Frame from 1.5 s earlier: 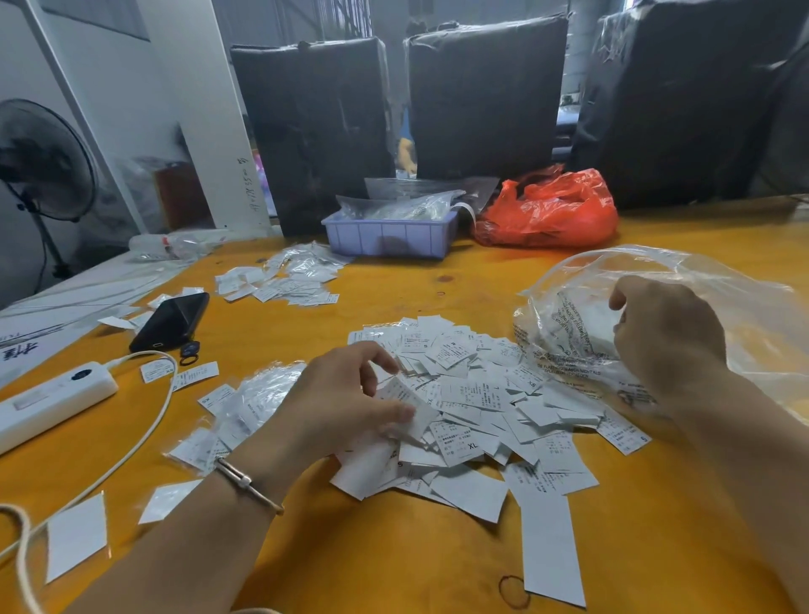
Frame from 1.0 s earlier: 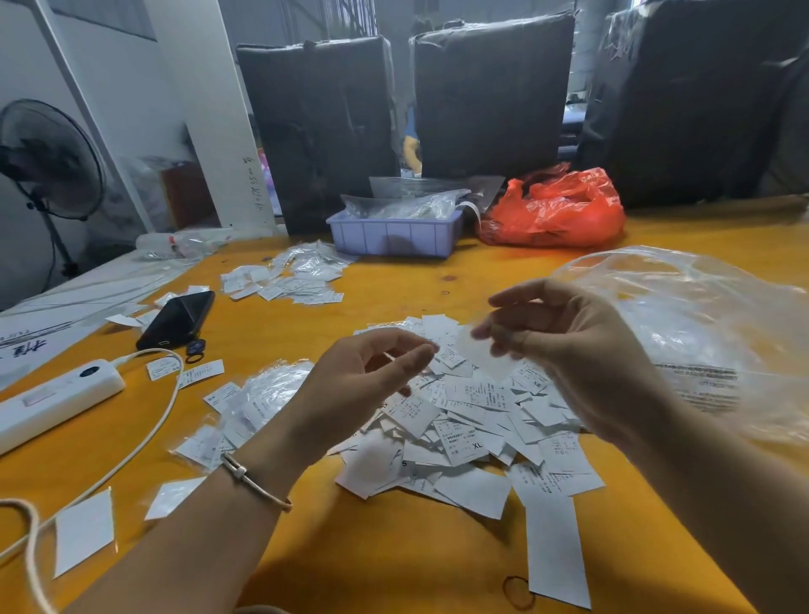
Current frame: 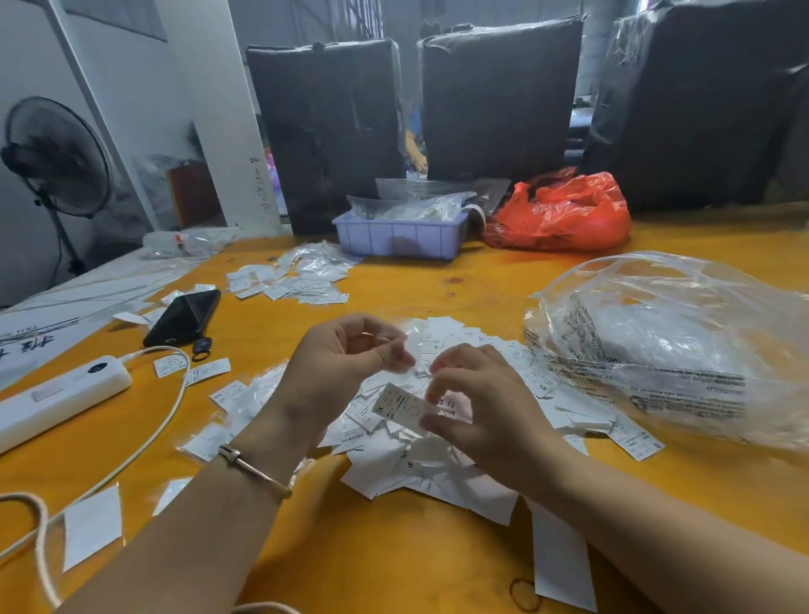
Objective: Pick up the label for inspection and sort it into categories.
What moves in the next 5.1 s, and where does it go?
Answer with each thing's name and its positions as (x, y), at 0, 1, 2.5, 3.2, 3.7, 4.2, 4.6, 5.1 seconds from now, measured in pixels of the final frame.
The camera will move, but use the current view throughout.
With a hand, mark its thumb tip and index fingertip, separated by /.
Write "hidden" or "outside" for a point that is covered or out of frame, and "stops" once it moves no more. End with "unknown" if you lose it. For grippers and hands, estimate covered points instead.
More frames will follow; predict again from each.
white printed size label: (406, 409) (468, 379) (537, 281) (493, 316) (470, 355) (454, 369) (433, 384) (454, 407)
small clear plastic sleeve: (411, 351) (440, 362) (436, 355) (457, 373) (452, 383) (443, 383) (430, 387) (453, 403)
left hand: (402, 343)/(402, 341) (451, 403)/(448, 399) (441, 369)/(440, 366) (451, 382)/(452, 375) (447, 383)/(451, 382) (449, 373)/(451, 376) (440, 363)/(445, 366) (447, 374)/(456, 347)
right hand: (414, 417)/(423, 407) (455, 364)/(454, 372) (527, 292)/(561, 219) (495, 325)/(501, 281) (494, 335)/(465, 328) (464, 352)/(444, 317) (455, 373)/(444, 342) (463, 364)/(461, 381)

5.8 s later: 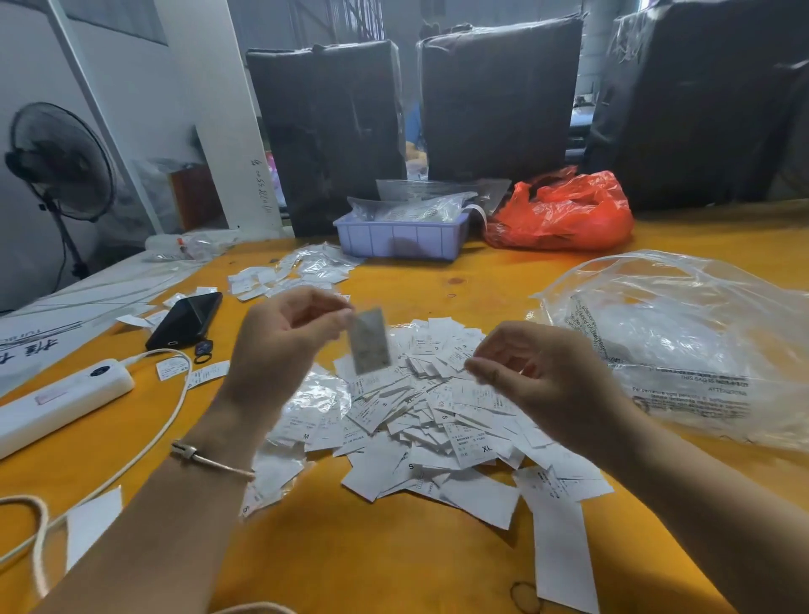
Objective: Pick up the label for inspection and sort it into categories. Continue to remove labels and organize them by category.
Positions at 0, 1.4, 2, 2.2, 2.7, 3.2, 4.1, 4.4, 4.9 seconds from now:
white printed size label: (482, 498) (482, 498) (482, 498) (482, 498) (482, 498) (482, 498) (482, 498) (481, 496) (471, 483)
small clear plastic sleeve: hidden hidden hidden hidden hidden hidden (455, 366) (435, 358) (413, 367)
left hand: (351, 316)/(356, 313) (388, 365)/(391, 363) (398, 373)/(402, 372) (399, 373)/(403, 371) (401, 373)/(403, 374) (404, 378)/(405, 379) (449, 395)/(436, 407) (423, 375)/(426, 372) (420, 387)/(419, 349)
right hand: (466, 366)/(474, 368) (659, 345)/(641, 344) (652, 333)/(646, 326) (668, 341)/(647, 325) (652, 303)/(635, 280) (619, 289)/(620, 270) (481, 360)/(482, 320) (464, 469)/(499, 447) (473, 496)/(490, 478)

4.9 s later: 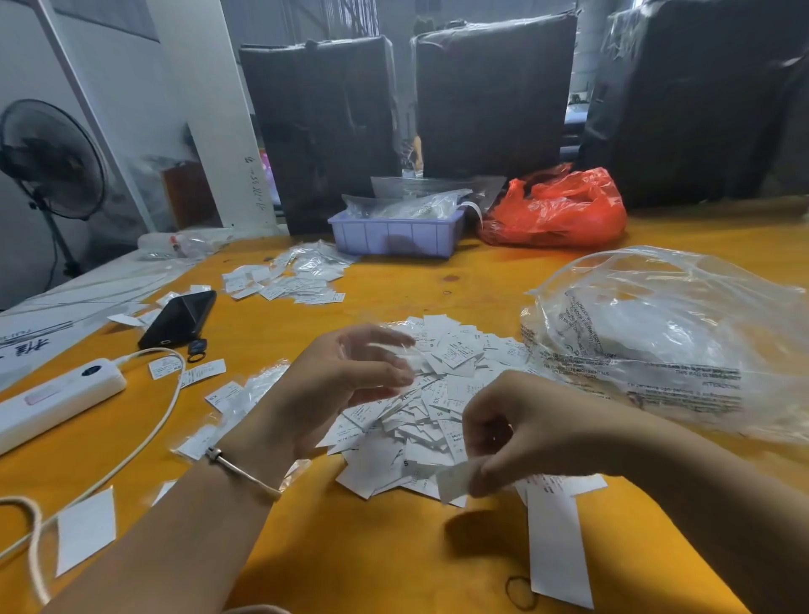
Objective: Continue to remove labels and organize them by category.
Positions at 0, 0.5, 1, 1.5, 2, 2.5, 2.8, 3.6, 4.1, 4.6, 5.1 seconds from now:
white printed size label: (465, 479) (462, 367) (481, 355) (480, 333) (469, 348) (466, 375) (450, 379) (422, 398) (430, 381) (444, 374) (440, 480)
small clear plastic sleeve: (407, 363) (410, 366) (428, 360) (430, 358) (430, 365) (433, 386) (430, 393) (422, 398) (430, 381) (444, 374) (451, 386)
left hand: (414, 383)/(414, 346) (420, 368)/(417, 366) (429, 386)/(423, 356) (430, 381)/(429, 348) (426, 381)/(425, 351) (435, 393)/(431, 364) (443, 403)/(438, 376) (440, 395)/(435, 372) (439, 381)/(416, 375) (428, 346)/(427, 317) (433, 382)/(445, 354)
right hand: (468, 492)/(484, 474) (482, 366)/(463, 357) (482, 367)/(474, 307) (474, 344)/(477, 308) (465, 357)/(466, 325) (457, 389)/(454, 351) (455, 374)/(447, 347) (437, 382)/(441, 348) (456, 362)/(456, 369) (464, 354)/(469, 369) (460, 360)/(467, 376)

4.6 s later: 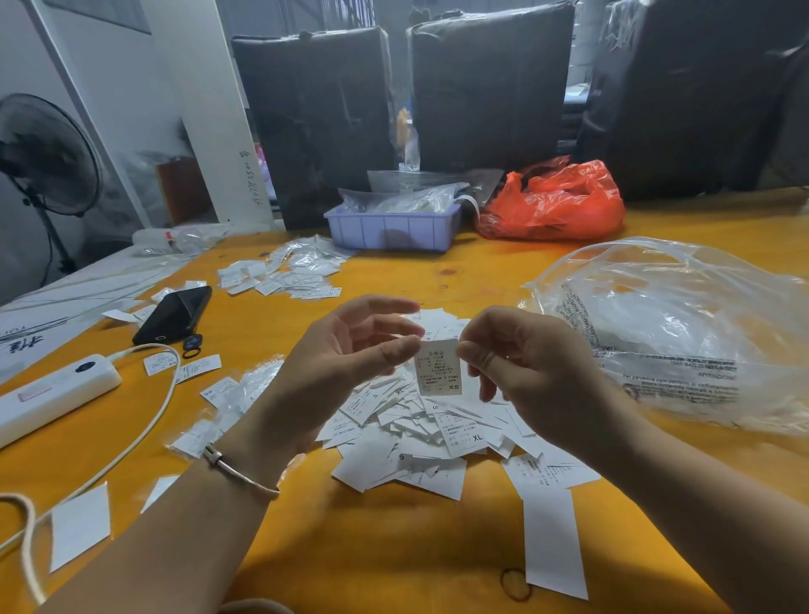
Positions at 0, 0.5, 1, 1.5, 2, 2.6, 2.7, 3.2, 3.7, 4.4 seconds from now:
white printed size label: (439, 367) (435, 473) (435, 473) (402, 514) (419, 514) (470, 369) (458, 360) (485, 351) (497, 322) (475, 380)
small clear plastic sleeve: (439, 367) (446, 379) (433, 378) (400, 384) (384, 382) (385, 376) (381, 371) (395, 360) (414, 361) (434, 379)
left hand: (423, 339)/(421, 310) (428, 375)/(439, 347) (420, 378)/(424, 360) (401, 366)/(401, 360) (388, 347)/(403, 327) (376, 337)/(404, 323) (369, 337)/(399, 327) (389, 350)/(395, 300) (441, 381)/(423, 308) (442, 361)/(441, 364)
right hand: (459, 347)/(464, 361) (455, 353)/(462, 369) (445, 376)/(461, 381) (400, 532)/(402, 485) (415, 536)/(406, 474) (484, 365)/(468, 355) (488, 356)/(462, 348) (484, 348)/(476, 342) (484, 336)/(496, 253) (434, 369)/(442, 372)

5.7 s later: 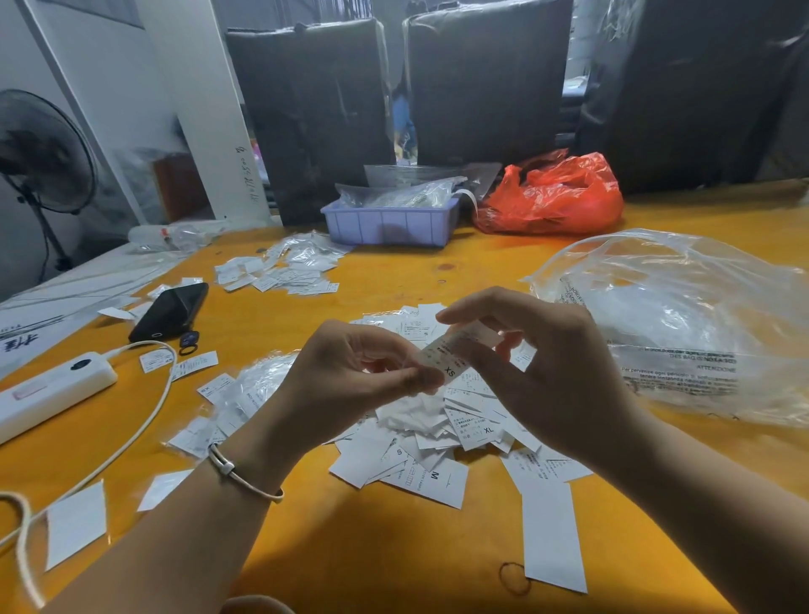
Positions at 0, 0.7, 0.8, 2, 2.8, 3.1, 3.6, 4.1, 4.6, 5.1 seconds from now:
white printed size label: (458, 352) (434, 380) (432, 377) (349, 371) hidden hidden hidden hidden hidden hidden
small clear plastic sleeve: (427, 386) (429, 387) (429, 385) (349, 371) hidden hidden hidden hidden hidden hidden
left hand: (435, 376)/(438, 371) (437, 374)/(439, 373) (435, 374)/(435, 375) (342, 337)/(350, 343) (376, 356)/(378, 351) (401, 374)/(401, 376) unknown
right hand: (452, 338)/(440, 311) (446, 350)/(431, 332) (452, 345)/(437, 317) (466, 337)/(470, 340) (592, 322)/(612, 314) (611, 324)/(605, 324) unknown

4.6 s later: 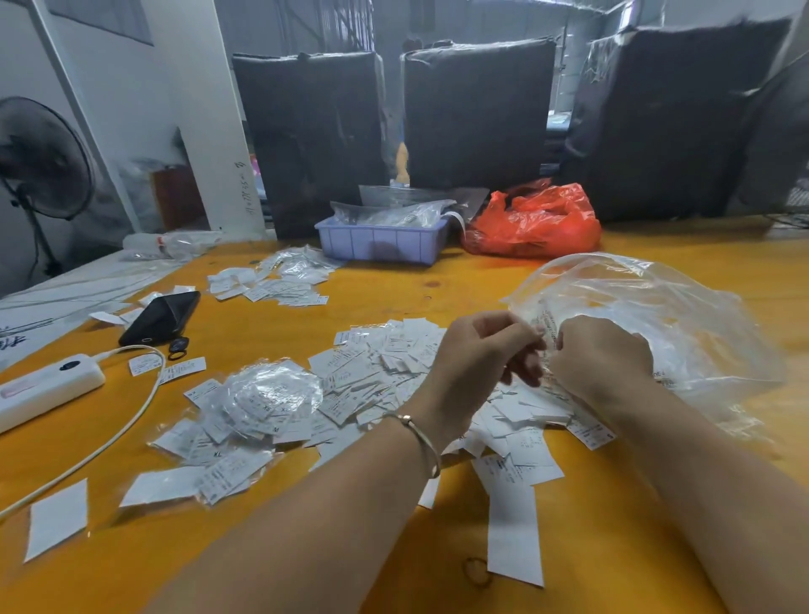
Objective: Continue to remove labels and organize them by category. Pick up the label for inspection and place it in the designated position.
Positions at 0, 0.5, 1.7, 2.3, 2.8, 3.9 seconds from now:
left hand: (540, 332)/(545, 351) (412, 348)/(427, 367) (438, 341)/(441, 367) (421, 337)/(414, 319) (410, 340)/(413, 349) (421, 360)/(422, 346)
right hand: (567, 343)/(565, 347) (579, 351)/(574, 361) (592, 336)/(585, 337) (443, 364)/(441, 305) (451, 334)/(447, 349) (459, 341)/(461, 346)

